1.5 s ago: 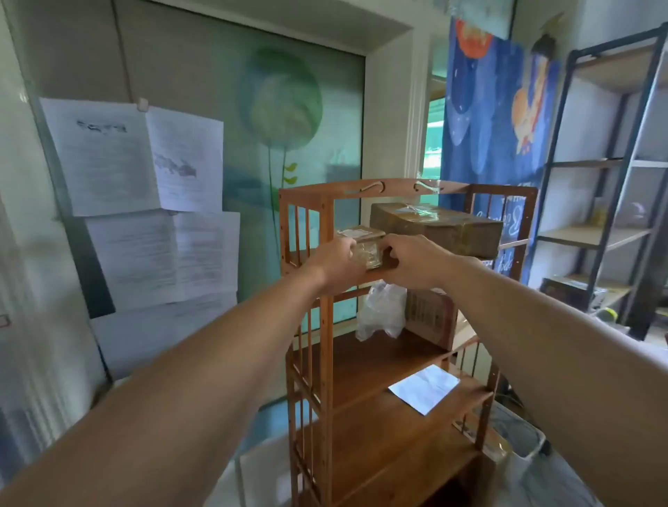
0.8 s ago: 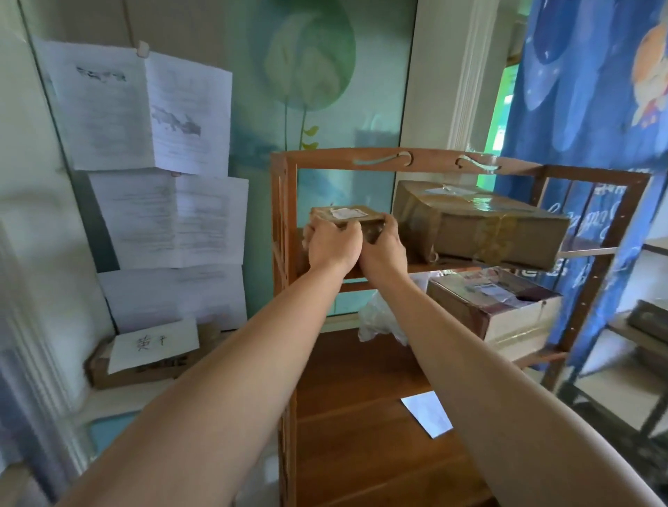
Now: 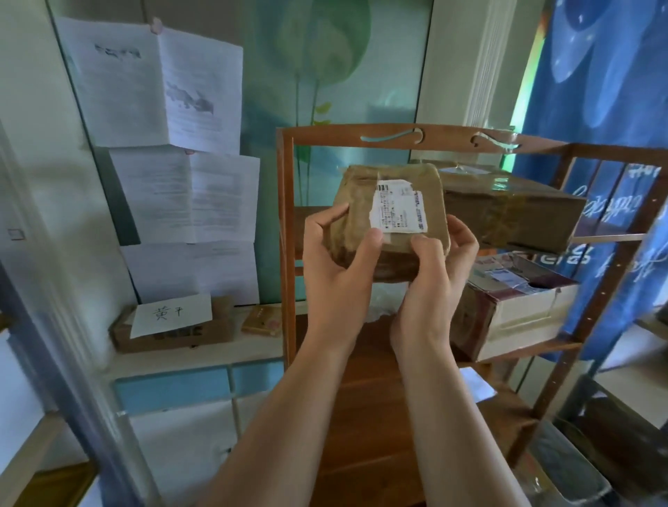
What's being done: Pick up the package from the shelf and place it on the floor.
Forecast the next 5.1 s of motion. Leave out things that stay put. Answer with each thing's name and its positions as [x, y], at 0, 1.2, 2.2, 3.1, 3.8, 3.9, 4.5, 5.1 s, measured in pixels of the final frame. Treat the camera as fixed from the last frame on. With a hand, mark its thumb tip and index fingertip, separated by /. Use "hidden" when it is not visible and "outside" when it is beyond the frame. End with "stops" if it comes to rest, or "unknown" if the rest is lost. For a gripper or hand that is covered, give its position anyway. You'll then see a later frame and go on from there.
small taped cardboard package with white label: [390, 221] hidden hidden hidden hidden hidden outside outside

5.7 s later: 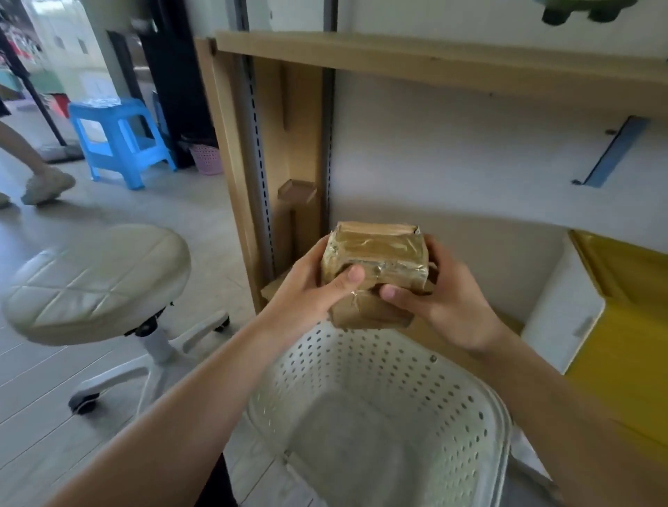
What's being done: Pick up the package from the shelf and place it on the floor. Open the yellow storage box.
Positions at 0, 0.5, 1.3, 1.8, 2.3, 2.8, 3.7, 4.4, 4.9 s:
small taped cardboard package with white label: [376, 272] [452, 266] [423, 258] [426, 260] [442, 282] [433, 318] [438, 308] [444, 314] [449, 320]
left hand: [362, 270]/[361, 238] [452, 282]/[425, 238] [397, 243]/[402, 243] [406, 252]/[401, 234] [437, 287]/[421, 276] [417, 316]/[420, 307] [416, 299]/[410, 311] [516, 294]/[532, 308] [600, 338]/[593, 368]
right hand: [378, 287]/[400, 236] [452, 295]/[488, 242] [457, 290]/[443, 224] [445, 265]/[449, 257] [452, 283]/[460, 281] [436, 329]/[445, 322] [429, 324]/[451, 318] [543, 333]/[551, 283] outside

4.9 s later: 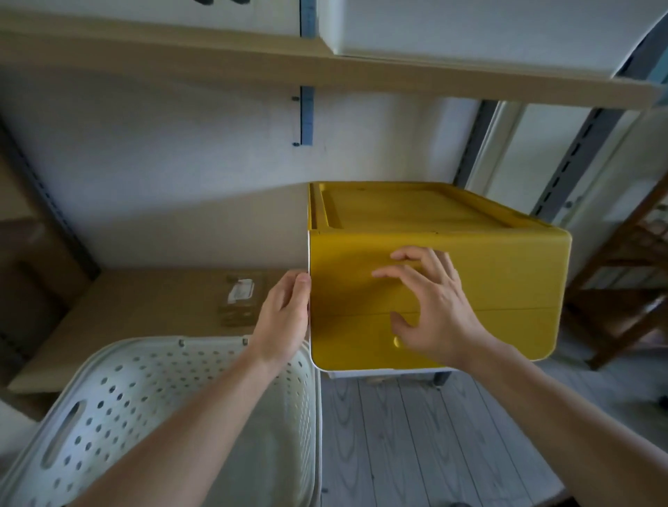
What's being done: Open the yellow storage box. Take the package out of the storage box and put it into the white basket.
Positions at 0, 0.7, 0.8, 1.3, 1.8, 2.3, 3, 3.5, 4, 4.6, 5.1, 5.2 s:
yellow storage box lid: [436, 301] [430, 301] [429, 300] [452, 275] [452, 248] [447, 226] [436, 200] stops
crumpled brown package with large shipping label: hidden hidden hidden hidden [425, 282] [425, 282] [425, 282] [425, 282] [425, 282] [425, 282] [414, 274] [414, 272]
left hand: [308, 263]/[322, 286] [302, 282]/[323, 301] [302, 286]/[317, 303] [302, 271]/[329, 276] [311, 277]/[331, 293] [308, 290]/[331, 312] [317, 270]/[313, 305] [316, 273]/[309, 311] [330, 281]/[317, 303] [332, 280]/[324, 243] [397, 302]/[402, 307] [409, 291]/[399, 285]
right hand: [389, 317]/[375, 273] [438, 332]/[403, 281] [443, 330]/[410, 285] [477, 290]/[449, 257] [470, 259]/[463, 245] [450, 223]/[466, 209] [438, 196]/[452, 159] [424, 200]/[460, 161] [414, 296]/[410, 270] [418, 316]/[420, 270] [418, 273]/[428, 258] [413, 272]/[420, 256]

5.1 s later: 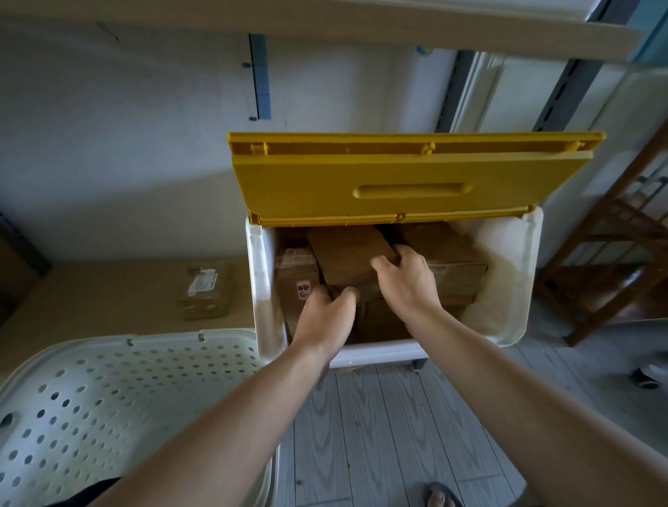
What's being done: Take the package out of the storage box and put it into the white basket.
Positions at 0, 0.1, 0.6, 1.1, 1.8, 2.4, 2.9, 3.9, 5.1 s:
crumpled brown package with large shipping label: [353, 261] [352, 259] [362, 264] [362, 269] [367, 295] [378, 293] [354, 348] outside outside
left hand: [352, 291]/[360, 296] [364, 278]/[357, 271] [334, 258]/[326, 257] [326, 240]/[323, 260] [331, 251]/[345, 267] [350, 257]/[363, 266] [342, 287]/[325, 261] outside outside
right hand: [378, 257]/[392, 240] [373, 257]/[383, 239] [389, 255]/[394, 257] [395, 243]/[396, 265] [382, 254]/[380, 265] [393, 234]/[368, 258] [393, 237]/[361, 262] [115, 238]/[114, 251] [85, 235]/[82, 250]

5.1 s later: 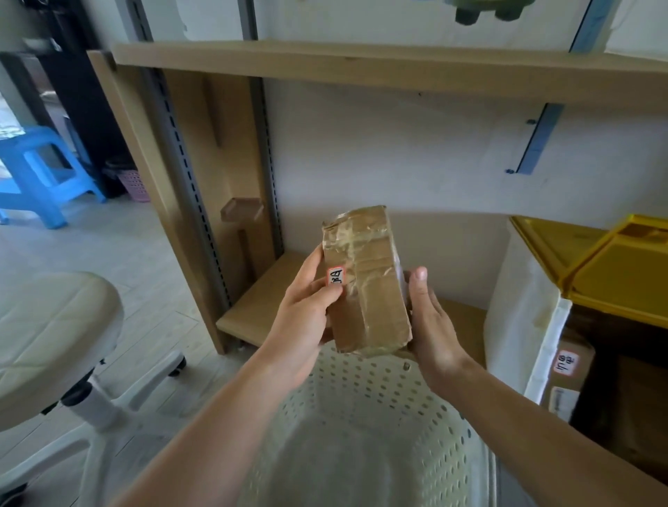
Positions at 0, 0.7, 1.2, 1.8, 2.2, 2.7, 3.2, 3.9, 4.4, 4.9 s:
crumpled brown package with large shipping label: [365, 282] [349, 286] [370, 286] [381, 289] [378, 290] [375, 282] [365, 280] [351, 297] [332, 410] [303, 422]
left hand: [342, 278]/[343, 239] [327, 268]/[319, 258] [347, 272]/[335, 232] [360, 260]/[344, 228] [339, 257]/[343, 235] [328, 245]/[330, 251] [331, 275]/[318, 233] [310, 275]/[309, 260] [311, 370]/[316, 399] [290, 403]/[292, 411]
right hand: [413, 263]/[383, 268] [374, 298]/[387, 245] [386, 309]/[399, 248] [392, 256]/[389, 246] [401, 256]/[394, 238] [427, 251]/[408, 247] [411, 267]/[403, 239] [401, 278]/[397, 261] [349, 384]/[354, 408] [323, 418]/[316, 430]

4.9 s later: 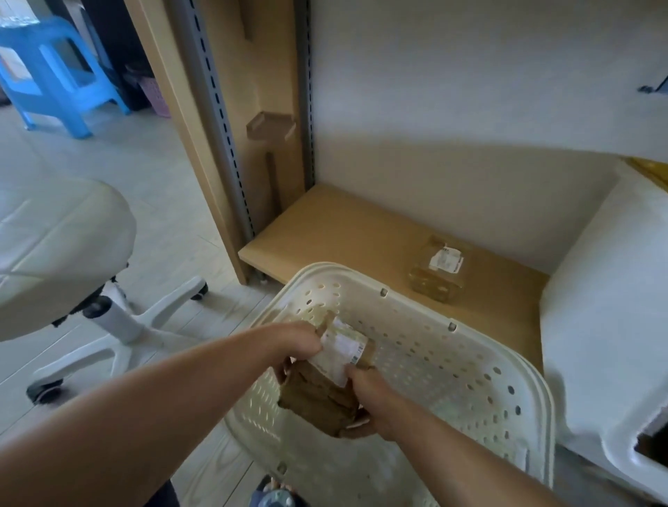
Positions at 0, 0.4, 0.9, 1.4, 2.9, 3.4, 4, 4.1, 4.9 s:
crumpled brown package with large shipping label: [327, 371] [330, 376] [333, 385] [325, 385] [335, 410] [335, 410] hidden hidden hidden
left hand: [314, 348]/[314, 355] [316, 363]/[316, 360] [319, 368]/[324, 364] [320, 364]/[320, 353] [348, 355]/[354, 327] [439, 297]/[453, 247] outside outside outside
right hand: [348, 369]/[339, 379] [335, 392]/[339, 384] [333, 404]/[349, 392] [346, 398]/[347, 379] [395, 349]/[378, 310] [472, 319]/[477, 234] outside outside outside

